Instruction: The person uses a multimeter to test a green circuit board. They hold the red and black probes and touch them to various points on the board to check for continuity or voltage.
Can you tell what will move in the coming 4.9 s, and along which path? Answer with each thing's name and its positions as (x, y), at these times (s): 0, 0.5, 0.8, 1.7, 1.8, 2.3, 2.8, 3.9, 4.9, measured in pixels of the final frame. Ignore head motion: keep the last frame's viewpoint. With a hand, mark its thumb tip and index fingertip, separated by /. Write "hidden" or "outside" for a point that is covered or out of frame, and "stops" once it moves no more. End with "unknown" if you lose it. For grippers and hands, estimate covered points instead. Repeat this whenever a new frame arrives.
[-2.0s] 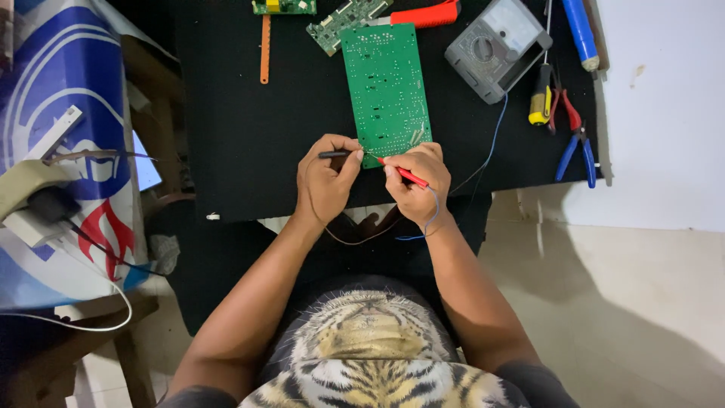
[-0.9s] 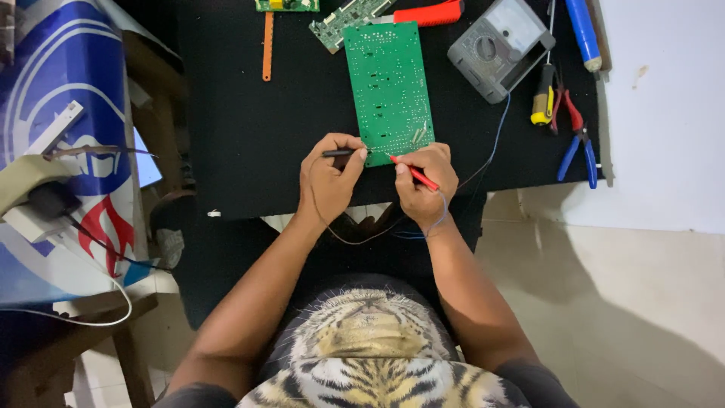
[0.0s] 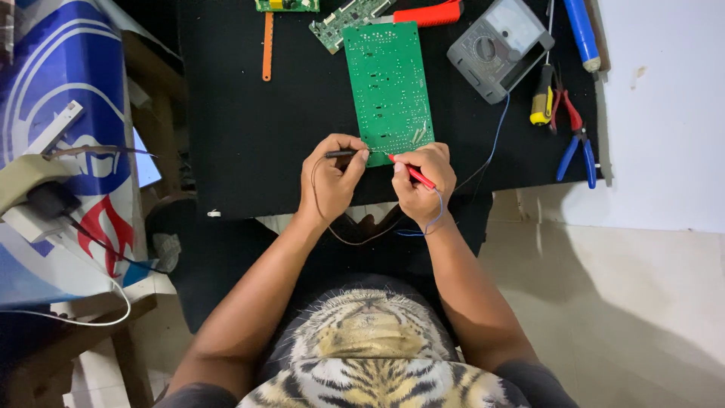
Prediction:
red multimeter probe: (415, 172) (414, 173) (414, 173) (412, 173) (412, 173) (415, 167) (413, 163) (426, 158) (419, 164)

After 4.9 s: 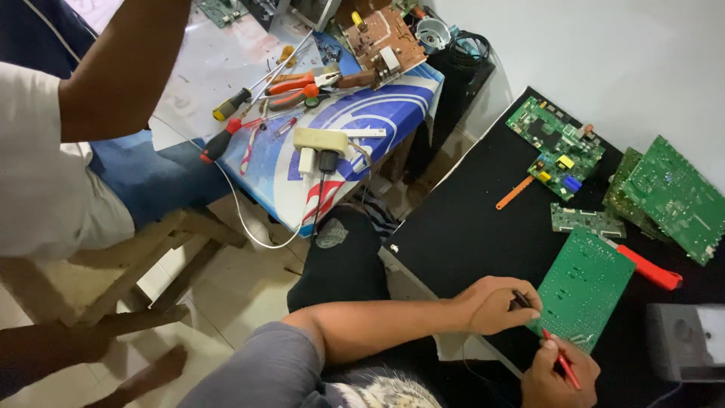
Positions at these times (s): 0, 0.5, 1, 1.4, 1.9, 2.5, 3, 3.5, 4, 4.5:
black multimeter probe: (522, 299) (524, 301) (506, 289) (514, 290) (524, 299) stops
red multimeter probe: (563, 362) (566, 362) (555, 349) (563, 351) (574, 368) stops
left hand: (534, 311)/(538, 311) (535, 312)/(539, 310) (519, 303)/(527, 299) (531, 305)/(535, 299) (541, 309)/(543, 308) stops
right hand: (552, 345)/(555, 340) (553, 348)/(556, 340) (541, 323)/(540, 327) (554, 331)/(554, 331) (568, 347)/(565, 346) stops

